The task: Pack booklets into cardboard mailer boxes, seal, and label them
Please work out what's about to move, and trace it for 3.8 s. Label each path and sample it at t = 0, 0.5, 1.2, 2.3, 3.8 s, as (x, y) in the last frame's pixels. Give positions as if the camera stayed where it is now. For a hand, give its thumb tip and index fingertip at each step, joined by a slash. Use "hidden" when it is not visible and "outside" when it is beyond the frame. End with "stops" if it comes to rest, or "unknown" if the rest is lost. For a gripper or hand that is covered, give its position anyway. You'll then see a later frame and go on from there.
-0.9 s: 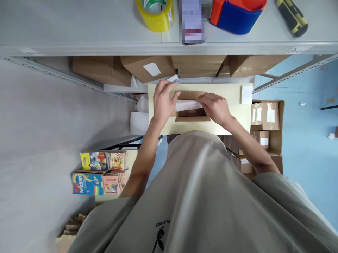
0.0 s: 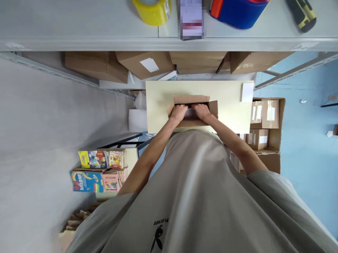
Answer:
orange and blue tape dispenser: (239, 10) (239, 10) (239, 10) (239, 10) (198, 104)
left hand: (183, 109)/(187, 111) (167, 115)/(170, 110) (179, 113)/(173, 97) (177, 112)/(180, 110) (187, 115)/(189, 115)
right hand: (197, 109)/(192, 108) (220, 110)/(216, 105) (208, 110)/(209, 93) (207, 111)/(205, 106) (191, 114)/(194, 106)

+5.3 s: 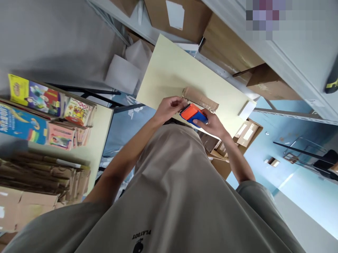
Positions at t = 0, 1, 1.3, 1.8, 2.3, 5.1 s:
orange and blue tape dispenser: (194, 115) (209, 111) (208, 110) (209, 110) (208, 110) (204, 119)
left hand: (189, 102)/(185, 105) (182, 94)/(181, 96) (183, 94)/(181, 96) (187, 96)/(184, 98) (190, 99)/(186, 99) (189, 118)/(184, 107)
right hand: (192, 120)/(198, 118) (197, 111)/(210, 117) (196, 109)/(208, 114) (198, 108)/(208, 115) (199, 110)/(209, 115) (202, 130)/(205, 121)

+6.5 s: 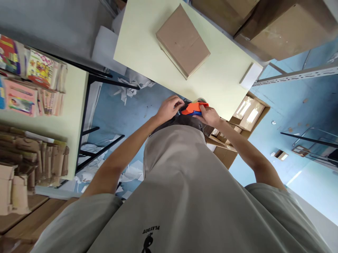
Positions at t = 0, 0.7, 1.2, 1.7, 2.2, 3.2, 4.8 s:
small cardboard mailer box: (183, 41) (183, 41) (183, 41) (182, 38) (182, 42) (181, 48) (158, 45)
orange and blue tape dispenser: (194, 109) (209, 95) (209, 96) (206, 99) (204, 99) (213, 82) (170, 69)
left hand: (182, 104)/(183, 106) (178, 70)/(175, 74) (180, 68)/(177, 72) (187, 66)/(181, 53) unknown
right hand: (192, 115)/(197, 105) (205, 100)/(215, 95) (206, 100)/(214, 96) (201, 103)/(208, 101) (201, 102)/(207, 99) (211, 87)/(212, 81) (169, 74)/(164, 73)

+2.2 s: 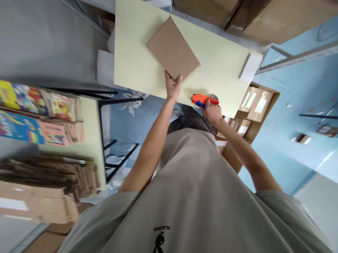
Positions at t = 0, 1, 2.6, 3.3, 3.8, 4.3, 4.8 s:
small cardboard mailer box: (171, 53) (172, 58) (150, 60) (152, 61) (152, 50) (150, 55) (153, 57)
orange and blue tape dispenser: (204, 101) (212, 80) (167, 79) (195, 65) (198, 72) (200, 79) (195, 54)
right hand: (201, 105)/(207, 100) (210, 87)/(210, 80) (165, 87)/(161, 86) (194, 71)/(194, 67) unknown

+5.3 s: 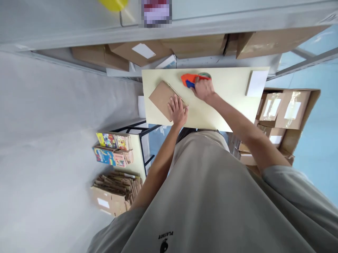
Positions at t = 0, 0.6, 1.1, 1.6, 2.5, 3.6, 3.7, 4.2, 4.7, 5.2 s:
small cardboard mailer box: (166, 100) (155, 104) (155, 104) (169, 103) (196, 102) (199, 104) (202, 102) (212, 92) stops
orange and blue tape dispenser: (194, 81) (206, 73) outside outside stops
left hand: (187, 106)/(180, 96) (203, 100)/(206, 75) (199, 83)/(209, 72) (166, 92)/(160, 83) (182, 100)/(181, 102) (186, 103)/(185, 104) (188, 106)/(187, 102) (188, 103)/(186, 96) (224, 98)/(224, 89) (235, 93)/(240, 85)
right hand: (192, 86)/(197, 81) (199, 84)/(204, 81) outside (192, 105)/(187, 109) (222, 94)/(215, 100) (216, 103)/(211, 100) (220, 105)/(217, 98) (234, 106)/(234, 94) (243, 94)/(246, 86) (265, 66)/(261, 71)

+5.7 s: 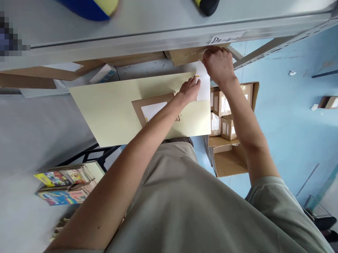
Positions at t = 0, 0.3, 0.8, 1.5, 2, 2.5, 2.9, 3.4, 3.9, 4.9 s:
white shipping label: (203, 79) (203, 79) (203, 78) (188, 99) (145, 132) (83, 156) (60, 159) (42, 162) (39, 172) (69, 159)
left hand: (203, 90)/(201, 81) (205, 88)/(205, 81) (211, 94)/(208, 79) (177, 109)/(178, 103) (134, 151)/(135, 148) (89, 170)/(90, 166) (57, 176)/(65, 173) (37, 182)/(52, 176) (49, 174)/(52, 172) (74, 162)/(72, 162)
right hand: (199, 56)/(198, 62) (197, 56)/(197, 60) (203, 53)/(204, 59) (205, 95)/(205, 102) (158, 119)/(166, 118) (78, 150)/(113, 140) (64, 145)/(96, 139) (44, 148)/(83, 140) (46, 175)/(56, 173) (80, 162)/(78, 162)

